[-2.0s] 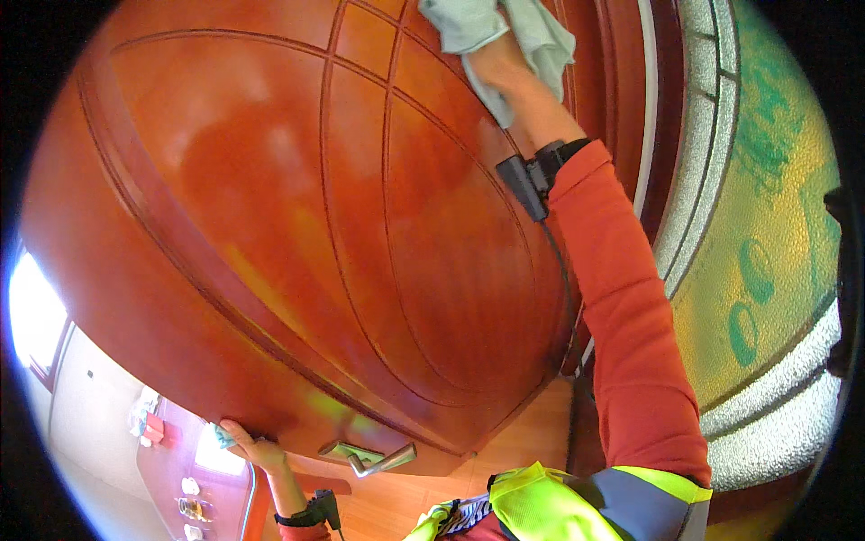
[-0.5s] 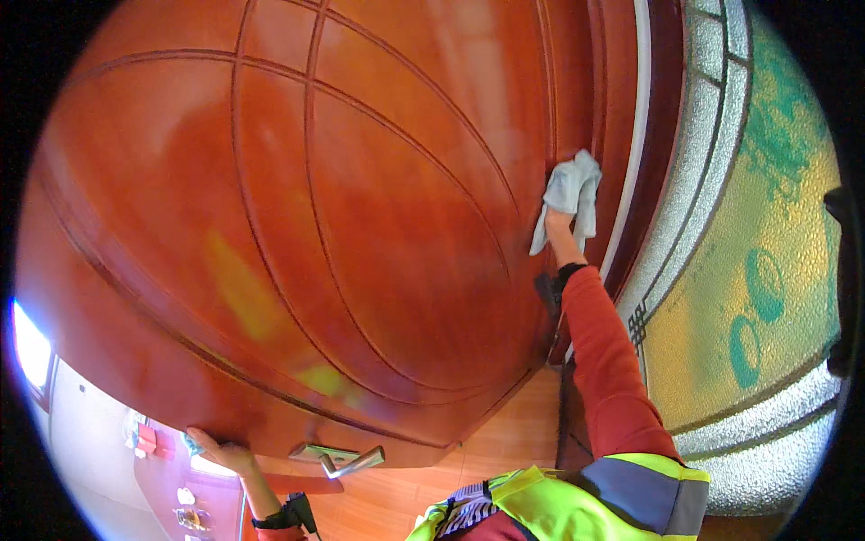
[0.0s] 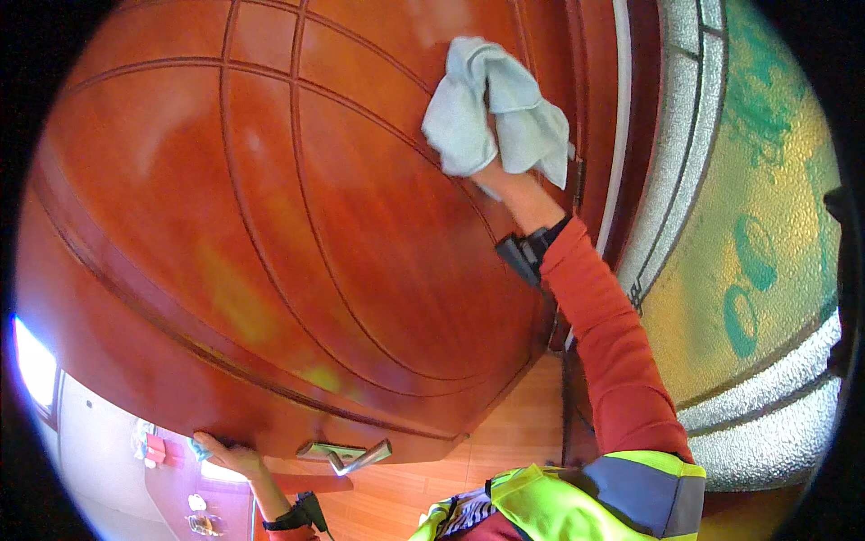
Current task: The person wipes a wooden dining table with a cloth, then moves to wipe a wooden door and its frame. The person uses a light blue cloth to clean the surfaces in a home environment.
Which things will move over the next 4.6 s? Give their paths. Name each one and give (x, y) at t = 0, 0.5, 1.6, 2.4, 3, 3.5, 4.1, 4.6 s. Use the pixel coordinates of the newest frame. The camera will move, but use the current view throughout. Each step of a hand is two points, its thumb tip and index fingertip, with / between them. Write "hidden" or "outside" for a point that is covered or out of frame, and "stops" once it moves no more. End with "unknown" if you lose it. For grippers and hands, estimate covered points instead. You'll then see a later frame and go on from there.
large light blue cloth: (492, 111) (569, 135) (350, 348) (322, 286) outside outside outside outside
small crumpled blue rag: (200, 449) (196, 456) (214, 444) (224, 445) (224, 435) (382, 534) hidden hidden
left hand: (194, 434)/(193, 417) (192, 439)/(185, 425) (213, 430)/(211, 410) (224, 433)/(219, 416) (227, 427)/(225, 413) outside outside outside
right hand: (444, 129)/(462, 80) (536, 127)/(554, 112) (312, 384)/(300, 351) (275, 295)/(285, 230) outside/(658, 507) outside outside outside

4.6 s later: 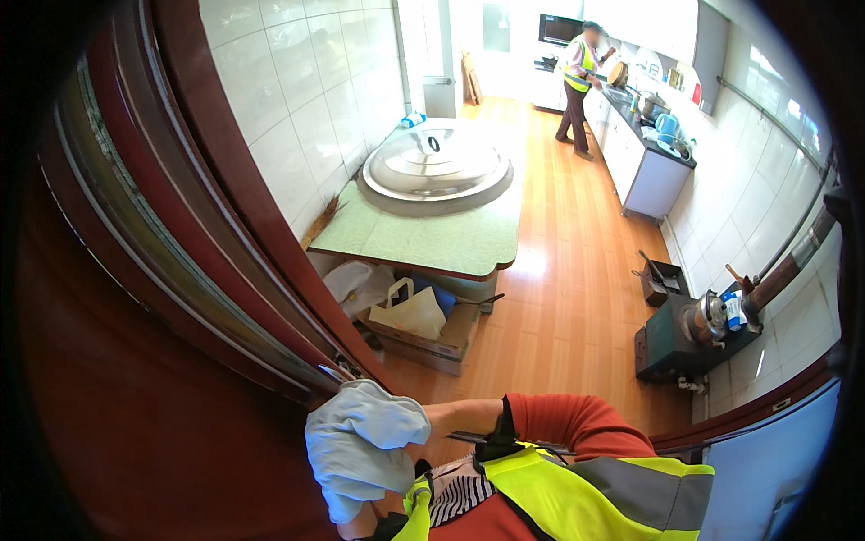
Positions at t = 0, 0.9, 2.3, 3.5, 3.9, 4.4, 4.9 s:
large light blue cloth: (361, 441) (245, 426) (232, 290) (182, 263) (184, 262) (183, 263) (178, 266)
small crumpled blue rag: hidden (375, 403) (379, 329) hidden hidden hidden (426, 399)
left hand: (372, 431)/(366, 421) (267, 399)/(254, 394) (271, 295)/(252, 294) (211, 282)/(196, 278) stops
right hand: (395, 450)/(375, 438) (393, 415)/(366, 391) (369, 322)/(367, 319) (321, 379)/(303, 363) (318, 378)/(305, 363) (338, 398)/(335, 377) (366, 413)/(359, 394)

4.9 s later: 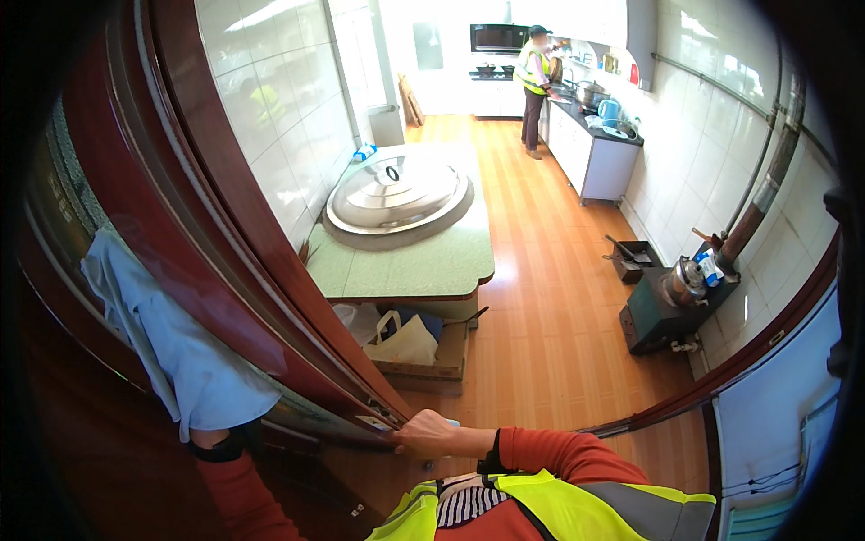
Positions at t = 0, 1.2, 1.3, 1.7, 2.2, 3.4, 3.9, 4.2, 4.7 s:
large light blue cloth: (176, 345) (180, 337) (182, 334) (179, 345) (188, 353) (94, 195) (97, 299) (125, 331) (188, 357)
small crumpled blue rag: (451, 423) (401, 410) (400, 411) hidden hidden (412, 408) (423, 415) (421, 411) (409, 407)
left hand: (212, 355)/(194, 349) (201, 348)/(183, 340) (203, 344)/(184, 335) (200, 342)/(182, 333) (200, 343)/(182, 331) (78, 199)/(65, 191) (94, 280)/(83, 279) (122, 320)/(109, 315) (194, 324)/(171, 300)
right hand: (398, 451)/(386, 434) (380, 433)/(384, 352) (379, 432)/(381, 343) (365, 417)/(375, 353) (364, 418)/(372, 356) (378, 410)/(378, 359) (394, 409)/(395, 384) (392, 412)/(394, 384) (373, 407)/(369, 352)

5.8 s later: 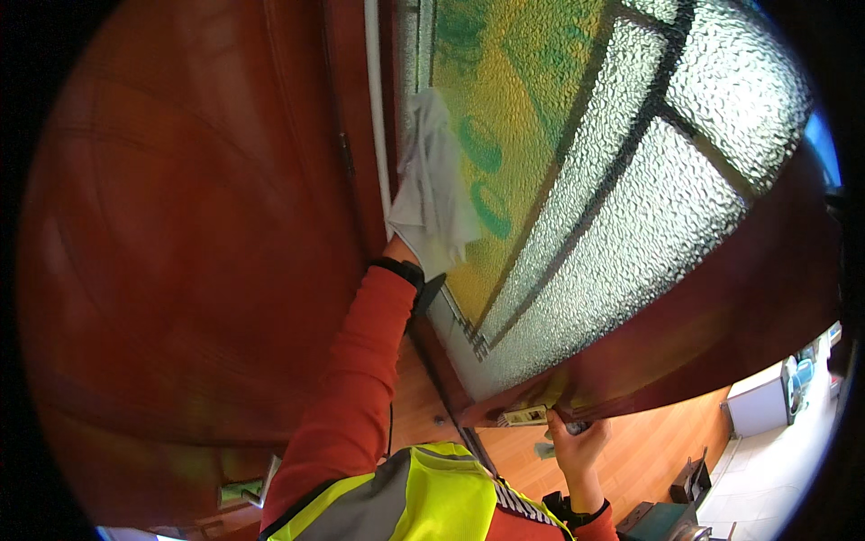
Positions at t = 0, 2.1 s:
large light blue cloth: (432, 183) (455, 263)
left hand: (449, 167)/(447, 137) (461, 266)/(467, 243)

